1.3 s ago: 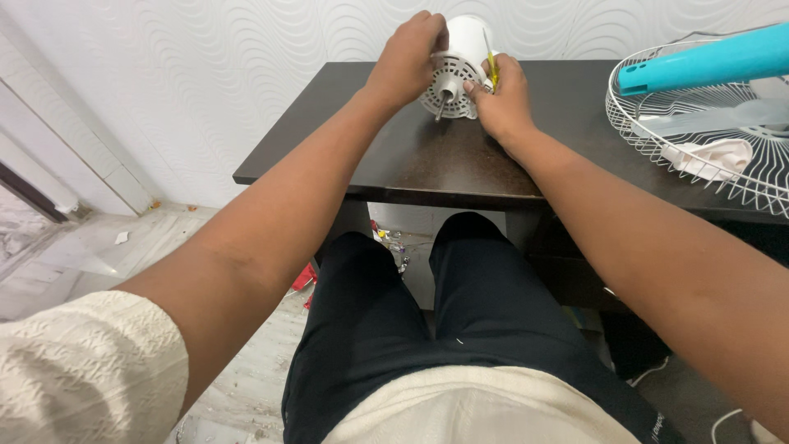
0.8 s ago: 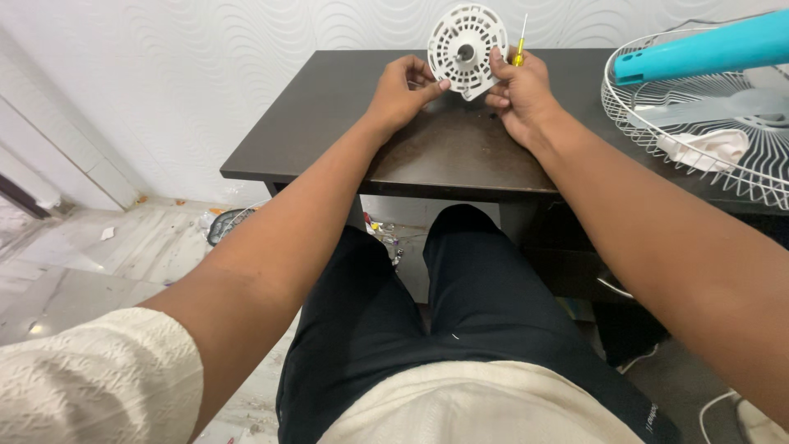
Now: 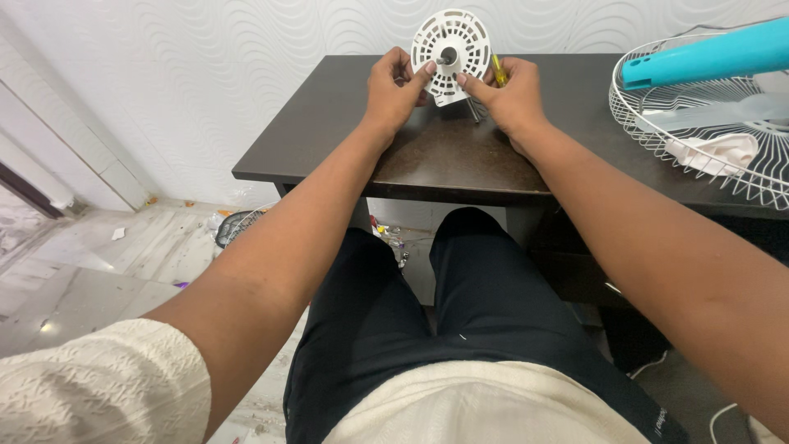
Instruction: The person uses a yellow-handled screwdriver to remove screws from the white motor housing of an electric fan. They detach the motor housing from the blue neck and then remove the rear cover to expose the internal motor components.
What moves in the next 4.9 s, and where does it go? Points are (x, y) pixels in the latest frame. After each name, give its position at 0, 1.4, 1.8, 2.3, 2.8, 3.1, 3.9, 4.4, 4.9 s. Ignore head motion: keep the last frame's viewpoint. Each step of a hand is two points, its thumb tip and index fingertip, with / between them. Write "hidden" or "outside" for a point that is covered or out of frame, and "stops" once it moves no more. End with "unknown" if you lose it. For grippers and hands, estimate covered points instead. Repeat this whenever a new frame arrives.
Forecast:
yellow-handled screwdriver: (498, 69) (498, 74) (497, 72) (500, 70) (516, 69) (459, 32) (430, 55) (460, 52) (505, 80)
white perforated round motor cover: (450, 55) (446, 54) (442, 55) (448, 57) (460, 78) (453, 83) (450, 97) (452, 95) (460, 90)
white cylindrical motor housing: hidden hidden hidden hidden (437, 42) (424, 48) (422, 67) (444, 54) (427, 58)
left hand: (433, 63)/(413, 78) (445, 99)/(415, 74) (439, 97)/(412, 70) (448, 101)/(421, 75) (446, 101)/(421, 102) (440, 102)/(413, 55) (425, 140)/(456, 72) (430, 146)/(448, 50) (434, 119)/(408, 79)
right hand: (460, 78)/(481, 86) (455, 81)/(484, 73) (453, 80)/(488, 75) (459, 81)/(497, 80) (487, 87)/(501, 66) (448, 68)/(454, 34) (443, 97)/(440, 55) (452, 89)/(460, 51) (474, 97)/(500, 66)

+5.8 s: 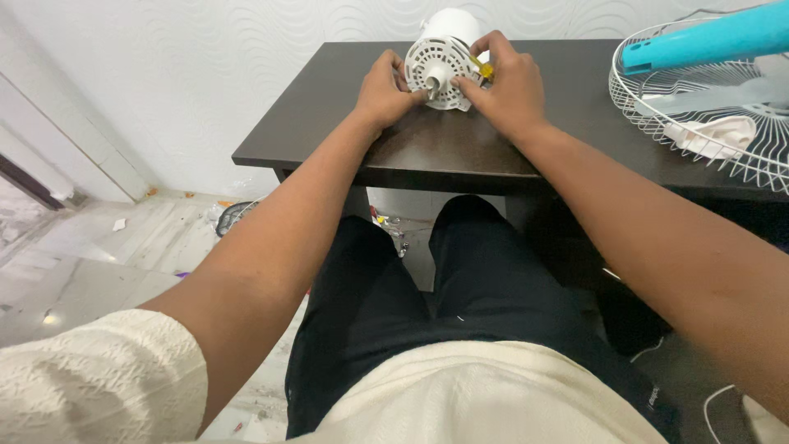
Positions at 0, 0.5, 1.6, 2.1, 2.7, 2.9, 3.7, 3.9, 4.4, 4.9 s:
yellow-handled screwdriver: (482, 68) (485, 64) (513, 52) (512, 61) (520, 59) (521, 59) (481, 60) (475, 75) (469, 77) (488, 74)
white perforated round motor cover: (439, 74) (442, 74) (461, 60) (466, 60) (463, 72) (468, 71) (471, 65) (475, 46) (468, 47) (485, 47)
white cylindrical motor housing: (451, 25) (460, 26) (447, 15) (432, 29) (430, 36) (432, 37) (442, 57) (442, 50) (437, 52) (440, 67)
left hand: (426, 99)/(405, 76) (429, 96)/(409, 67) (436, 94)/(426, 82) (440, 94)/(431, 85) (435, 92)/(421, 85) (427, 87)/(426, 78) (440, 99)/(448, 32) (448, 87)/(433, 46) (444, 89)/(437, 48) (445, 106)/(442, 33)
right hand: (454, 81)/(478, 54) (460, 70)/(474, 58) (485, 60)/(493, 61) (486, 55)/(496, 59) (483, 66)/(510, 53) (489, 65)/(510, 55) (447, 97)/(476, 45) (450, 98)/(478, 39) (459, 91)/(473, 45) (479, 76)/(490, 42)

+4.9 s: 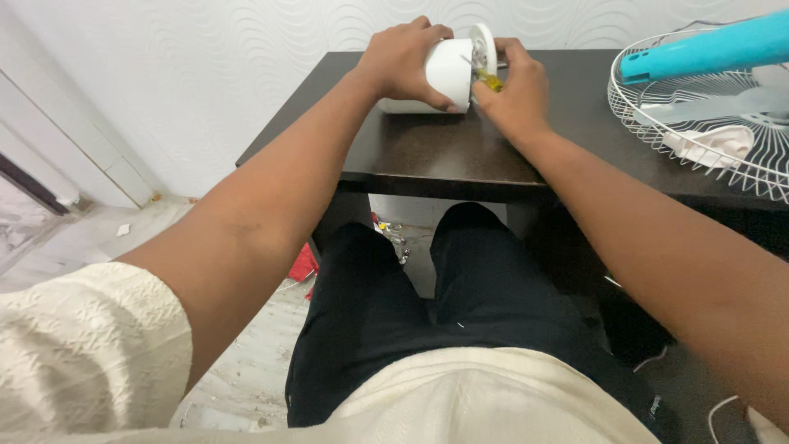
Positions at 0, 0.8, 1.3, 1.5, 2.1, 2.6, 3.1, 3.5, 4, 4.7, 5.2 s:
yellow-handled screwdriver: (488, 79) (483, 83) (529, 62) (554, 57) (701, 51) (690, 13) (486, 77) (490, 72) (516, 69) (505, 63) (503, 63)
white perforated round motor cover: (486, 52) (483, 55) (519, 56) (535, 54) (670, 62) (669, 90) stops
white cylindrical motor housing: (441, 72) (449, 72) (450, 69) (445, 69) (442, 69) (432, 73) (422, 62) (422, 64) (429, 67) (440, 69) (440, 68)
metal fan motor: hidden hidden (484, 67) (480, 69) (477, 71) (461, 78) (456, 75) (457, 74) (475, 74) hidden hidden
left hand: (446, 110)/(443, 38) (449, 106)/(444, 36) (447, 105)/(443, 35) (446, 105)/(437, 32) (446, 108)/(436, 35) (436, 117)/(436, 45) (442, 108)/(425, 36) (441, 102)/(421, 34) (401, 71)/(394, 24) (425, 84)/(408, 23) (422, 81)/(407, 29)
right hand: (480, 81)/(491, 47) (483, 92)/(498, 85) (518, 73)/(533, 76) (537, 64)/(550, 70) (684, 78)/(708, 89) (655, 34)/(682, 38) (474, 82)/(486, 101) (476, 77)/(485, 99) (500, 70)/(507, 82) (480, 69)/(488, 75) (482, 68)/(489, 75)

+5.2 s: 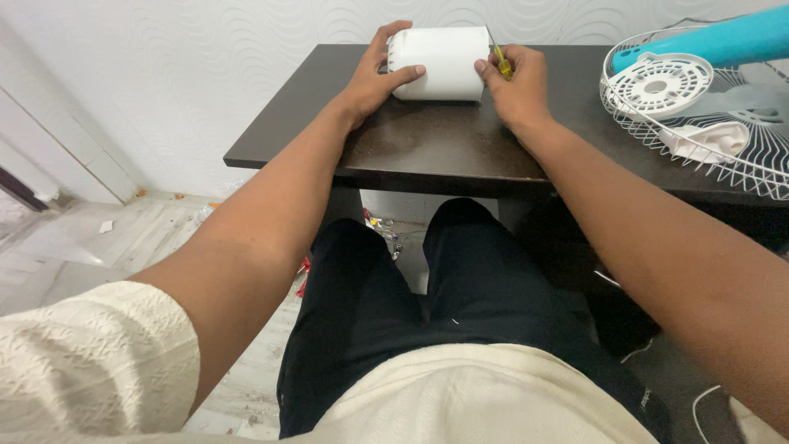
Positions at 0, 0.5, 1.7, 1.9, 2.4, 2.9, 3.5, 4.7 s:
yellow-handled screwdriver: (501, 59) (506, 59) (525, 61) (527, 61) (538, 72) (524, 76) (563, 59) (555, 64)
white cylindrical motor housing: (438, 63) (442, 65) (380, 54) (375, 58) (380, 50) stops
metal fan motor: hidden hidden (475, 69) (476, 71) (485, 69) (483, 69) (496, 65) (495, 67)
left hand: (420, 76)/(405, 24) (419, 81)/(410, 28) (352, 63)/(336, 30) (339, 67)/(328, 42) (441, 82)/(446, 48) (463, 94)/(470, 40) (493, 101)/(492, 26) (485, 96)/(490, 31)
right hand: (479, 63)/(487, 71) (482, 64)/(489, 72) (510, 71)/(513, 77) (514, 73)/(515, 78) (518, 83)/(528, 77) (509, 72)/(524, 78) (542, 47)/(532, 81) (529, 62)/(526, 88)

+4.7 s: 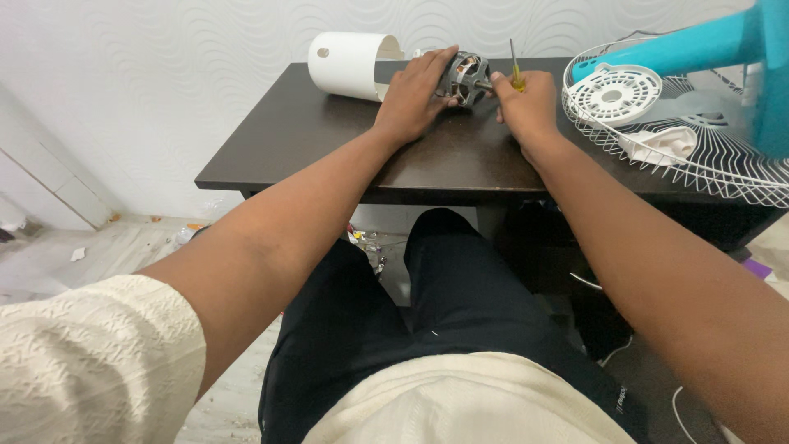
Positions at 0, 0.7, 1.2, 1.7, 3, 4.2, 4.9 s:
yellow-handled screwdriver: (517, 75) (502, 84) (529, 77) (524, 75) (511, 78) (504, 72) (519, 57)
left hand: (454, 106)/(455, 45) (447, 110)/(444, 40) (438, 100)/(433, 66) (458, 109)/(462, 66) (470, 119)/(462, 59) (440, 97)/(437, 86) (464, 112)/(433, 26)
right hand: (493, 74)/(492, 98) (480, 91)/(489, 96) (514, 80)/(533, 75) (500, 82)/(517, 67) (493, 97)/(508, 75) (469, 110)/(506, 70) (500, 66)/(498, 85)

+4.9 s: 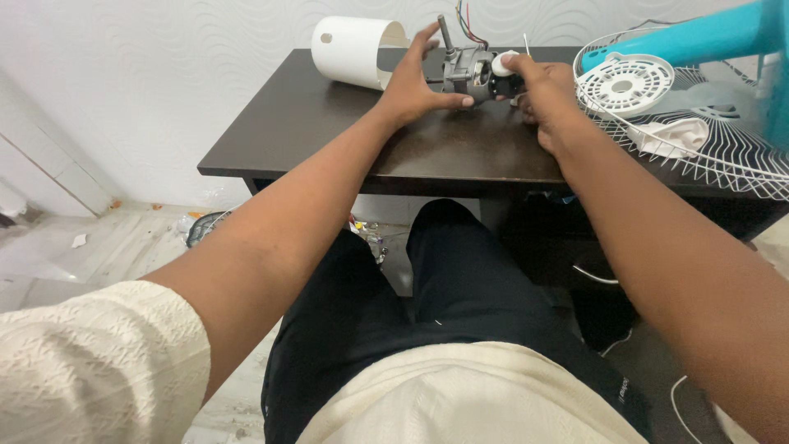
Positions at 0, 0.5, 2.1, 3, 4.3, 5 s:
yellow-handled screwdriver: (528, 49) (627, 12) hidden hidden (503, 67) (525, 67)
metal fan motor: (473, 75) (470, 78) (461, 82) (456, 83) (442, 75) (443, 72)
blue fan neck and base: (715, 36) (715, 36) outside (496, 22) stops
left hand: (469, 106)/(439, 16) (467, 117)/(440, 49) (459, 121)/(444, 53) (455, 122)/(437, 53) (442, 111)/(425, 46) (445, 107)/(419, 49)
right hand: (508, 58)/(505, 78) (617, 9)/(608, 41) outside (515, 39)/(551, 21) (505, 79)/(509, 60) (510, 63)/(521, 56)

